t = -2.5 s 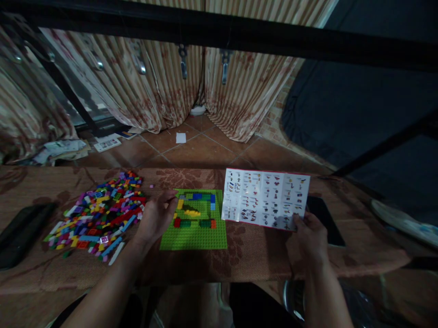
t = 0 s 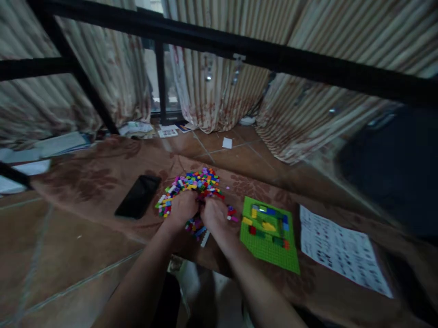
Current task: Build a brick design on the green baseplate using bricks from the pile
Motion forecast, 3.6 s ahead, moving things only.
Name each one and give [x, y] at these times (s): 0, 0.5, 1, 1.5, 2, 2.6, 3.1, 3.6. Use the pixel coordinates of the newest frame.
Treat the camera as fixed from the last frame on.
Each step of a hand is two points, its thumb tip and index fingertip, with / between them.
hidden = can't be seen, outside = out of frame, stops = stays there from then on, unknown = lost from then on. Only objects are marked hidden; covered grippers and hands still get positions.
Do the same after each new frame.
pile of multicolored bricks: [195, 191] [197, 187] [200, 187] [203, 188] [217, 190] [212, 191] [210, 191] [208, 190]
right hand: [207, 205]/[206, 204] [209, 197]/[206, 199] [207, 203]/[206, 203] [212, 206]/[209, 201] [225, 213]/[220, 208] [230, 211]/[224, 206] [230, 213]/[225, 211] [231, 215]/[226, 213]

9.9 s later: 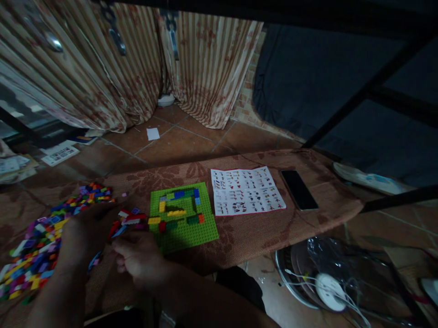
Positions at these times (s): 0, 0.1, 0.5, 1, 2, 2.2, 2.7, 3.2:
left hand: [118, 209]/[115, 207] [117, 209]/[115, 206] [118, 212]/[119, 207] [118, 215]/[119, 207] [117, 216]/[118, 209] [112, 216]/[114, 209] [106, 215]/[107, 212] [107, 215]/[108, 211]
right hand: [111, 244]/[112, 248] [114, 245]/[112, 247] [115, 241]/[113, 240] [105, 250]/[112, 239] [106, 245]/[113, 240] [113, 248]/[117, 237] [120, 247]/[117, 235] unknown

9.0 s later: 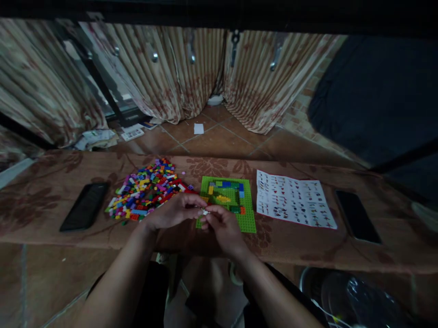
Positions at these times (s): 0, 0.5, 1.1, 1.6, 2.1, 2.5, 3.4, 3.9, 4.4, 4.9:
long thin white brick: [204, 211] [199, 212] [187, 202] hidden hidden hidden hidden hidden hidden hidden
pile of multicolored bricks: [149, 190] [149, 190] [149, 190] [149, 190] [149, 190] [149, 190] [149, 190] [139, 191] [146, 195] [143, 191]
left hand: [204, 214]/[207, 212] [200, 214]/[205, 211] [188, 203]/[192, 205] unknown
right hand: [205, 214]/[203, 212] [207, 217]/[205, 213] [202, 229]/[196, 231] [199, 230]/[194, 235] [195, 229]/[190, 231] [184, 227]/[179, 228] [186, 230]/[182, 235] [188, 229]/[184, 233] [137, 256]/[128, 256] [147, 217]/[143, 215]

